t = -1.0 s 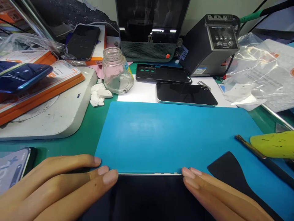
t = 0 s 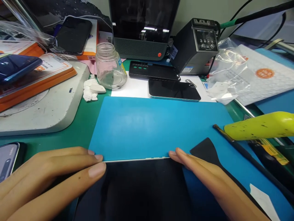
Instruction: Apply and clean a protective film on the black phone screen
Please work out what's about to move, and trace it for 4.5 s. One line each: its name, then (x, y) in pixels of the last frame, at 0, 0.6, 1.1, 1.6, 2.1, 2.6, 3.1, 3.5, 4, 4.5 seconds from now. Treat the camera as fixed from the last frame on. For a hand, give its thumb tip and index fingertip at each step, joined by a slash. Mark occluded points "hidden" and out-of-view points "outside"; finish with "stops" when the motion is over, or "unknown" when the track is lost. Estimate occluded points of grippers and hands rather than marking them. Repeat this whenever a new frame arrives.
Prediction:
black smartphone with silver frame: hidden (129, 202) (133, 207) (132, 210) (133, 203) (133, 206) (134, 196) (137, 199) outside outside
clear glass screen protector: hidden (130, 206) (134, 208) (132, 213) (133, 205) (133, 209) (133, 201) (133, 211) outside outside

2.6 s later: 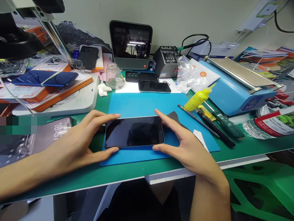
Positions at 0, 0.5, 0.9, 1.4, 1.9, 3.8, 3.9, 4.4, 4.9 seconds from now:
black smartphone with silver frame: (135, 132) (135, 131) (137, 131) (136, 135) (136, 136) (123, 130) (123, 131) (121, 128) (124, 129)
clear glass screen protector: (135, 131) (134, 130) (135, 130) (133, 134) (132, 135) (113, 129) (115, 129) (111, 128) (118, 129)
left hand: (115, 145)/(118, 114) (114, 144)/(105, 130) (115, 152)/(100, 130) (115, 171)/(94, 132) (108, 183)/(106, 108) (107, 162)/(115, 111) (107, 162)/(115, 111) (107, 160)/(113, 112) (108, 158)/(115, 108)
right hand: (152, 143)/(155, 109) (151, 142)/(154, 111) (152, 137)/(155, 111) (151, 138)/(154, 114) (150, 138)/(154, 115) (117, 164)/(107, 139) (120, 170)/(109, 140) (119, 157)/(108, 137) (135, 128)/(121, 118)

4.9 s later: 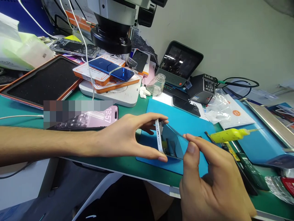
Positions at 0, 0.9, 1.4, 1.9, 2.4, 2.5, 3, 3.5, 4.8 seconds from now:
black smartphone with silver frame: (168, 139) (167, 146) stops
clear glass screen protector: (175, 141) (253, 156) (206, 125) (208, 135) (210, 146) (211, 145) (195, 132) (193, 135) (186, 144)
left hand: (163, 162)/(169, 119) (149, 154)/(167, 127) (140, 146)/(162, 136) unknown
right hand: (189, 146)/(191, 136) (279, 170)/(277, 166) (214, 134)/(214, 134) (215, 141)/(212, 137) (223, 147)/(218, 138) (225, 148)/(220, 137) (210, 137)/(210, 126) (207, 137)/(202, 128) (194, 159)/(189, 132)

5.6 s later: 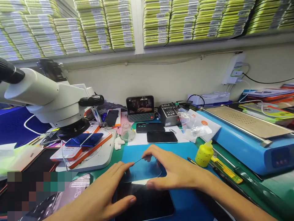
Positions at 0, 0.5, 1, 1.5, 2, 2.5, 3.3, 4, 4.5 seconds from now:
clear glass screen protector: (145, 170) (148, 177) (151, 181) (152, 171) (146, 168) (150, 168) (148, 175) (147, 176) (147, 177)
left hand: (128, 197)/(135, 162) (135, 209)/(135, 165) (134, 214)/(137, 176) (138, 209)/(136, 157) (133, 190)/(135, 156) (131, 188)/(133, 162) (133, 193)/(133, 166) stops
right hand: (147, 187)/(142, 161) (158, 195)/(146, 162) (168, 211)/(149, 167) (161, 184)/(150, 158) (153, 175)/(149, 152) (154, 178)/(150, 155) (155, 189)/(149, 157) (151, 190)/(147, 163) (150, 193)/(147, 163)

